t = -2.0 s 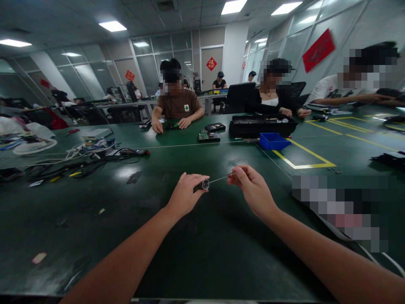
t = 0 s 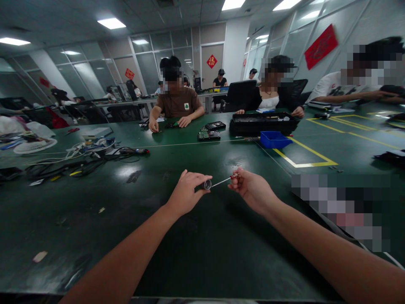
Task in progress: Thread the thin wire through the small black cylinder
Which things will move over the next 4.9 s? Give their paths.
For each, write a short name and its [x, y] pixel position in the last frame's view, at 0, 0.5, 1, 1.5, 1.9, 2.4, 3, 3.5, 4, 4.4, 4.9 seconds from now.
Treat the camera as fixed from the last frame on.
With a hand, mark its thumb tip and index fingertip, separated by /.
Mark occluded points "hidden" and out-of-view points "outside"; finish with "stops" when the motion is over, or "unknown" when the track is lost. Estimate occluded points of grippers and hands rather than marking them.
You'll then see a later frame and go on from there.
right hand: [237, 165]/[234, 173] [237, 167]/[232, 171] [233, 171]/[229, 174] [233, 174]/[227, 181] [234, 175]/[230, 173] [237, 166]/[234, 172] [230, 172]/[229, 176] [232, 170]/[231, 176] [233, 170]/[232, 176] [232, 173]/[231, 177] [233, 175]/[229, 175]

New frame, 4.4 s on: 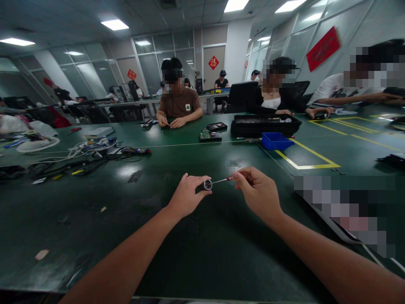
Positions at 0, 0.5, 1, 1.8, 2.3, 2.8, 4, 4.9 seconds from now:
small black cylinder with silver rim: [206, 185] [207, 189] [202, 184] [202, 183] [201, 184] [201, 183] [194, 176] [198, 191]
left hand: [210, 191]/[211, 179] [211, 194]/[214, 182] [204, 188]/[209, 178] [203, 187]/[209, 176] [204, 187]/[208, 177] [203, 187]/[209, 178] [201, 180]/[200, 171] [203, 194]/[203, 191]
right hand: [233, 173]/[232, 177] [235, 175]/[231, 175] [238, 166]/[236, 172] [231, 173]/[227, 174] [235, 172]/[232, 172] [234, 174]/[230, 175] [236, 172]/[234, 171] [232, 175]/[230, 174]

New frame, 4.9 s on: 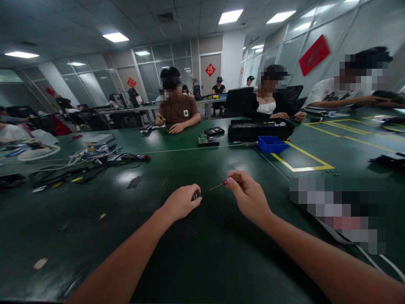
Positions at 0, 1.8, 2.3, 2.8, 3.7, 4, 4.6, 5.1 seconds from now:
small black cylinder with silver rim: [196, 195] hidden hidden hidden [194, 187] [195, 189] stops

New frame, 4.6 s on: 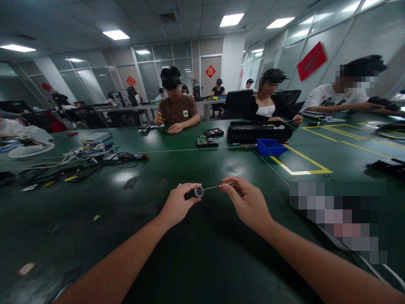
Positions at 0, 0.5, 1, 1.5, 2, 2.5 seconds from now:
right hand: [223, 185]/[221, 182] [224, 186]/[221, 184] [226, 185]/[218, 187] [231, 174]/[226, 181] [228, 179]/[224, 182] [225, 184]/[222, 184]

